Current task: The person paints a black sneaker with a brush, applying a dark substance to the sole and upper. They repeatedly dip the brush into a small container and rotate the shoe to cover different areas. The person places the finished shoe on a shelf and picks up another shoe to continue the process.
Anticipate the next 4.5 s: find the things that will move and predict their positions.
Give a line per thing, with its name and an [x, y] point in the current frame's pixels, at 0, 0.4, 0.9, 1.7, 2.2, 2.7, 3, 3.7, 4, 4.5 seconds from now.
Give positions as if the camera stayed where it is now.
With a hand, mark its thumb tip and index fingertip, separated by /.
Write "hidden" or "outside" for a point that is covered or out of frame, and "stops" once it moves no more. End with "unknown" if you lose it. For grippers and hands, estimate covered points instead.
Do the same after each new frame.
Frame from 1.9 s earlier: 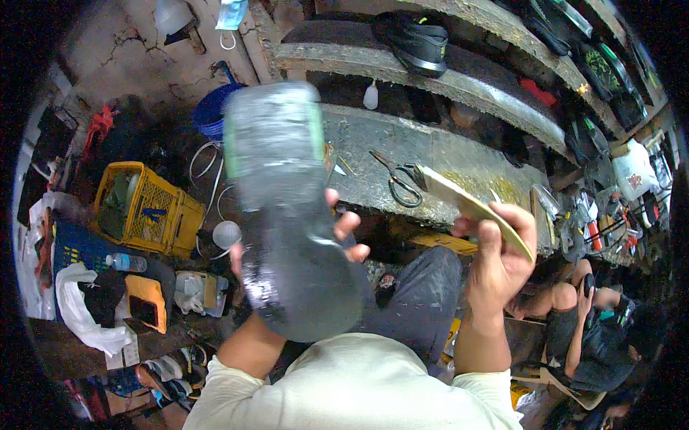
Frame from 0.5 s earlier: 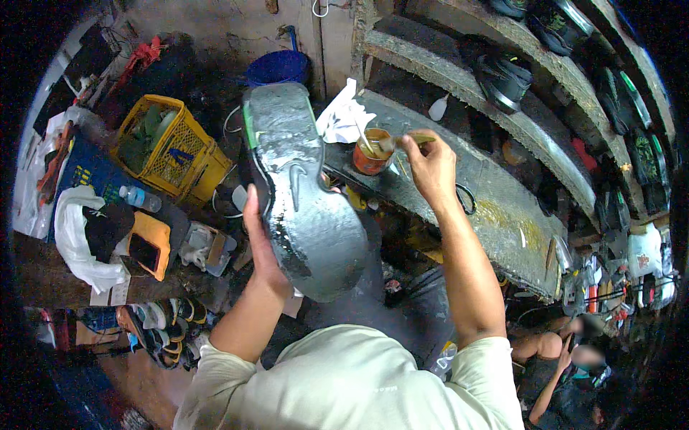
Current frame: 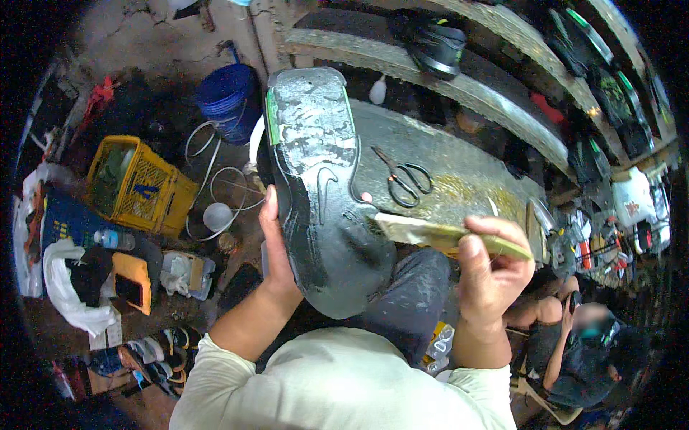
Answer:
black sneaker with green accents: [323, 193] [356, 193] [358, 196] [364, 200] [364, 204] [354, 193] [344, 194] [330, 192] [336, 192] [337, 198]
flat wooden-handled paintbrush: [452, 235] [451, 283] [454, 280] [449, 293] [452, 290] [472, 301] [460, 300] [444, 311] [466, 310] [459, 296]
left hand: [265, 186]/[342, 172] [297, 192]/[378, 181] [300, 200]/[384, 198] [304, 189]/[387, 193] [308, 191]/[384, 189] [298, 217]/[369, 195] [316, 263]/[354, 222] [277, 252]/[347, 214] [287, 253]/[352, 214] [275, 229]/[346, 196]
right hand: [462, 243]/[471, 221] [441, 286]/[461, 278] [445, 281]/[467, 274] [440, 300]/[458, 288] [440, 296]/[461, 285] [456, 313]/[495, 298] [446, 320]/[479, 306] [434, 320]/[453, 307] [449, 320]/[476, 305] [448, 303]/[466, 293]

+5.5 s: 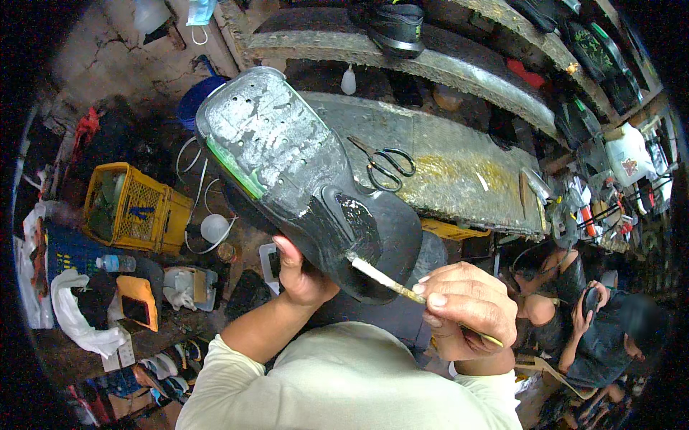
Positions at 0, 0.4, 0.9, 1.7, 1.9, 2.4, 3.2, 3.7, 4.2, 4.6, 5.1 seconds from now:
black sneaker with green accents: [310, 188] [323, 197] [342, 211] [360, 157] [353, 158] [352, 189] [344, 193] [344, 201] [331, 196] [196, 233] [189, 231]
flat wooden-handled paintbrush: [423, 300] [446, 275] [528, 216] [507, 139] [515, 149] [468, 280] [436, 289] [452, 281] [428, 300] [354, 155] [301, 129]
left hand: [264, 237]/[331, 188] [264, 221]/[337, 181] [284, 179]/[370, 183] [332, 232]/[369, 215] [347, 224]/[329, 193] [329, 201]/[324, 176] [324, 214]/[310, 184] [326, 224]/[312, 189] [316, 222]/[300, 188] [161, 250]/[171, 234] [169, 251]/[165, 238]
right hand: [419, 303]/[430, 294] [441, 287]/[453, 274] [552, 258]/[560, 212] [523, 168]/[516, 142] [526, 186]/[524, 156] [471, 285]/[472, 280] [442, 295]/[435, 284] [453, 292]/[448, 274] [433, 310]/[422, 294] [353, 160]/[350, 145] [302, 130]/[295, 122]

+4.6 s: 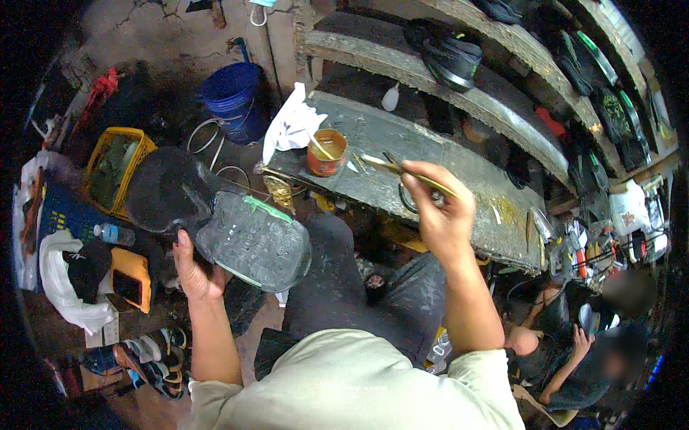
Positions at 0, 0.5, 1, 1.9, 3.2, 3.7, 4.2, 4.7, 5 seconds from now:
black sneaker with green accents: [219, 220] [210, 217] [206, 206] [291, 184] [304, 190] [364, 222] [384, 252] stops
flat wooden-handled paintbrush: [409, 175] [350, 137] [350, 139] [433, 261] [431, 278] [458, 242] [464, 237] [473, 238] [471, 236]
left hand: [179, 231]/[189, 216] [186, 234]/[180, 219] [201, 229]/[178, 210] [305, 227]/[269, 194] [328, 248]/[280, 203] [357, 234]/[338, 200] [371, 238]/[369, 217] stops
right hand: [407, 180]/[407, 166] [351, 139]/[346, 129] [351, 142]/[348, 131] [423, 274]/[438, 260] [425, 287]/[437, 275] [454, 254]/[464, 237] [460, 247]/[461, 230] [465, 248]/[470, 232] [461, 248]/[468, 228]

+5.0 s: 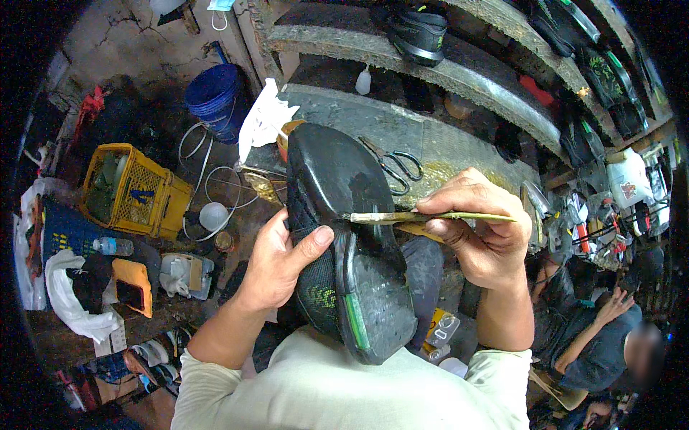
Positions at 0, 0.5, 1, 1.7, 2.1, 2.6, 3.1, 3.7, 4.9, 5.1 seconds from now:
black sneaker with green accents: [347, 242] [345, 237] [343, 232] [334, 220] [332, 218] [329, 217] [331, 217] [337, 225] [335, 258] [334, 258]
flat wooden-handled paintbrush: [428, 217] [440, 220] [441, 227] [443, 233] [445, 246] [445, 252] [446, 271] [452, 281] [442, 186] [435, 209]
left hand: [328, 230]/[329, 207] [331, 234]/[327, 206] [332, 239]/[323, 204] [329, 240]/[310, 199] [328, 237]/[306, 195] [328, 238]/[306, 196] [326, 235]/[306, 195] [321, 225]/[311, 192] [326, 208]/[335, 171] [330, 211]/[340, 175]
right hand: [420, 230]/[424, 208] [430, 232]/[432, 213] [431, 239]/[434, 221] [437, 235]/[440, 213] [440, 248]/[443, 229] [443, 253]/[448, 233] [444, 275]/[449, 257] [446, 290]/[454, 273] [443, 206]/[444, 185] [439, 211]/[441, 192]

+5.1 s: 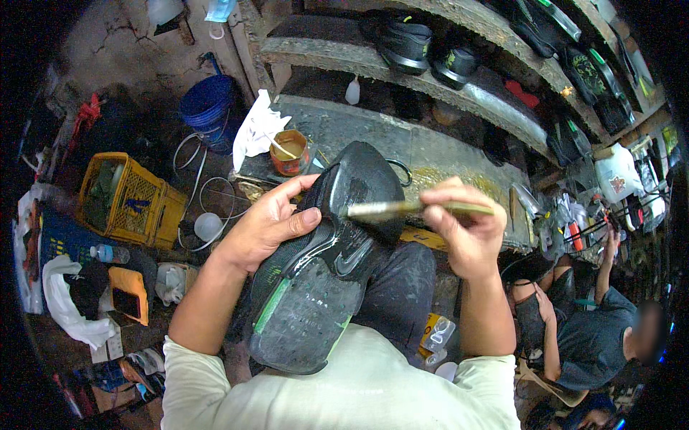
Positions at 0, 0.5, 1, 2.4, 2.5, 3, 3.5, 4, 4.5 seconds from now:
black sneaker with green accents: [325, 260] [323, 260] [314, 243] [230, 231] [231, 232] [215, 222] [224, 233] [249, 232] [261, 227]
flat wooden-handled paintbrush: [420, 209] [413, 199] [461, 165] [386, 185] [381, 187] [298, 141] [305, 138] [333, 159] [318, 210]
left hand: [320, 214]/[329, 180] [325, 218]/[331, 185] [289, 210]/[300, 172] [234, 225]/[203, 185] [233, 227]/[204, 190] [215, 226]/[183, 188] [223, 233]/[195, 192] [251, 222]/[226, 176] [268, 232]/[238, 171]
right hand: [424, 210]/[424, 192] [414, 208]/[416, 190] [472, 181]/[472, 163] [393, 194]/[398, 180] [386, 195]/[392, 180] [301, 144]/[301, 133] [311, 142]/[309, 133] [335, 166]/[330, 151] [329, 226]/[308, 206]

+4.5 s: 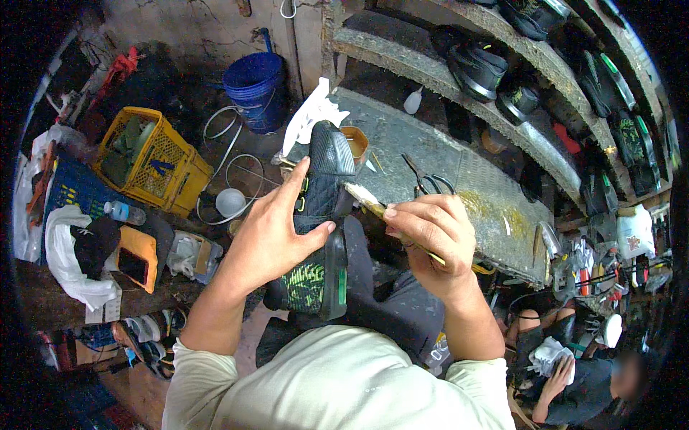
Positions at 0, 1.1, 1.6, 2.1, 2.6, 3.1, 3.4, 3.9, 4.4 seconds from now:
black sneaker with green accents: [320, 224] [320, 228] [322, 228] [322, 227] [319, 227] [316, 229] [285, 201] [254, 227] [216, 229]
flat wooden-handled paintbrush: [393, 220] [392, 218] [388, 237] [385, 244] [398, 244] [408, 240] [492, 221] [465, 176] [367, 133]
left hand: [327, 230]/[304, 159] [329, 236]/[305, 164] [328, 232]/[304, 162] [327, 230]/[305, 160] [326, 229]/[300, 158] [323, 232]/[300, 160] [291, 237]/[275, 180] [221, 254]/[244, 214] [234, 257]/[211, 216]
right hand: [397, 237]/[388, 215] [398, 233]/[388, 211] [390, 244]/[384, 230] [389, 250]/[381, 237] [402, 250]/[399, 238] [410, 246]/[408, 234] [499, 238]/[504, 221] [465, 184]/[466, 170] [368, 137]/[370, 128]

